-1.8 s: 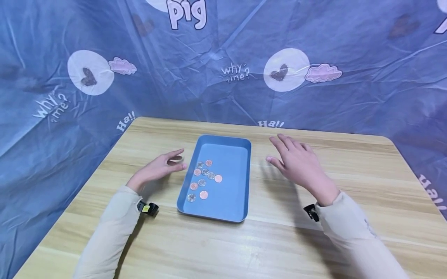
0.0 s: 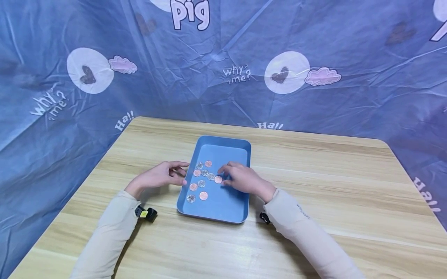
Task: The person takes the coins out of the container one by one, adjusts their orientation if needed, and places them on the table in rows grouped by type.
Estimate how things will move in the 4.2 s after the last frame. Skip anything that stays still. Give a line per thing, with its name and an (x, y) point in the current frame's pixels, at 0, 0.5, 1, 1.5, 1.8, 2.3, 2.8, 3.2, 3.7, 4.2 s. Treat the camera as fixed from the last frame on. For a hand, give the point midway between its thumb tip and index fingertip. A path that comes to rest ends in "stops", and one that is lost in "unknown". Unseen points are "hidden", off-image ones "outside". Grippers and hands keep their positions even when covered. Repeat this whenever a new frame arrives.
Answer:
copper coin: (218, 180) (218, 180) (218, 179) (217, 180) (217, 180) (217, 179) (220, 172) (232, 166) (251, 156) (264, 157)
right hand: (223, 180) (222, 182) (222, 181) (222, 181) (222, 180) (222, 181) (224, 173) (237, 167) (257, 157) (270, 158)

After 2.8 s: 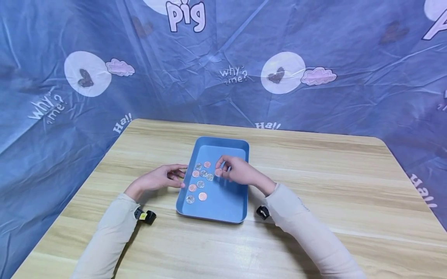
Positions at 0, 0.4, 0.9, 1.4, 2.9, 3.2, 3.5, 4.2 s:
copper coin: (218, 172) (230, 166) (249, 156) (262, 157) (265, 165) stops
right hand: (222, 174) (234, 167) (255, 157) (268, 158) (271, 167) (271, 167) (272, 167) (261, 160)

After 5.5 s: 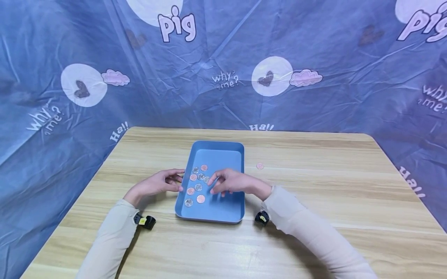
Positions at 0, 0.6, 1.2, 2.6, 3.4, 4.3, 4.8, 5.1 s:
copper coin: (200, 199) (200, 199) (200, 199) (201, 200) (202, 200) (205, 196) (213, 185) (223, 177)
right hand: (213, 191) (207, 202) (205, 203) (204, 204) (206, 203) (208, 199) (216, 187) (227, 178)

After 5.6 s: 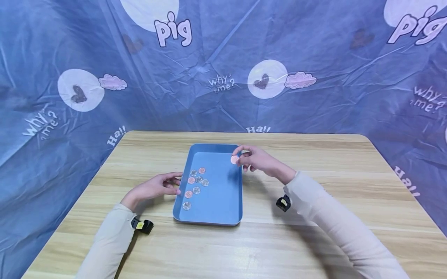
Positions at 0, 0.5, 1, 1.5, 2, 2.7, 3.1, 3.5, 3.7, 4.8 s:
copper coin: (235, 160) (251, 152) (261, 151) (265, 158) (265, 164) stops
right hand: (239, 161) (256, 153) (267, 152) (271, 159) (271, 166) (272, 169) (272, 169) (272, 169) (272, 169) (269, 144)

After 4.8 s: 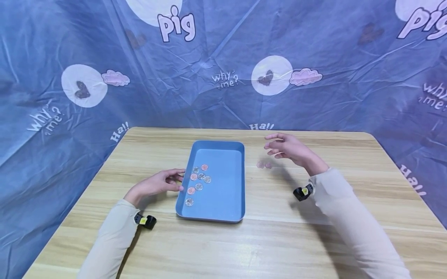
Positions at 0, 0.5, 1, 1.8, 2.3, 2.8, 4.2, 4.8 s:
right hand: (272, 142) (256, 143) (236, 151) (215, 172) (214, 177) (212, 180) (211, 183) (214, 186)

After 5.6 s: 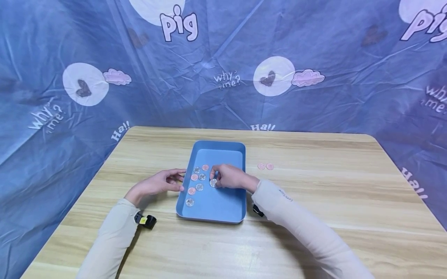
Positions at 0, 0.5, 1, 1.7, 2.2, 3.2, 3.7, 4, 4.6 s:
silver coin: (214, 183) (212, 181) (216, 174) (233, 171) (252, 173) (264, 183) stops
right hand: (218, 185) (217, 183) (219, 175) (238, 172) (257, 174) (269, 185) (269, 185) (268, 185) (270, 178)

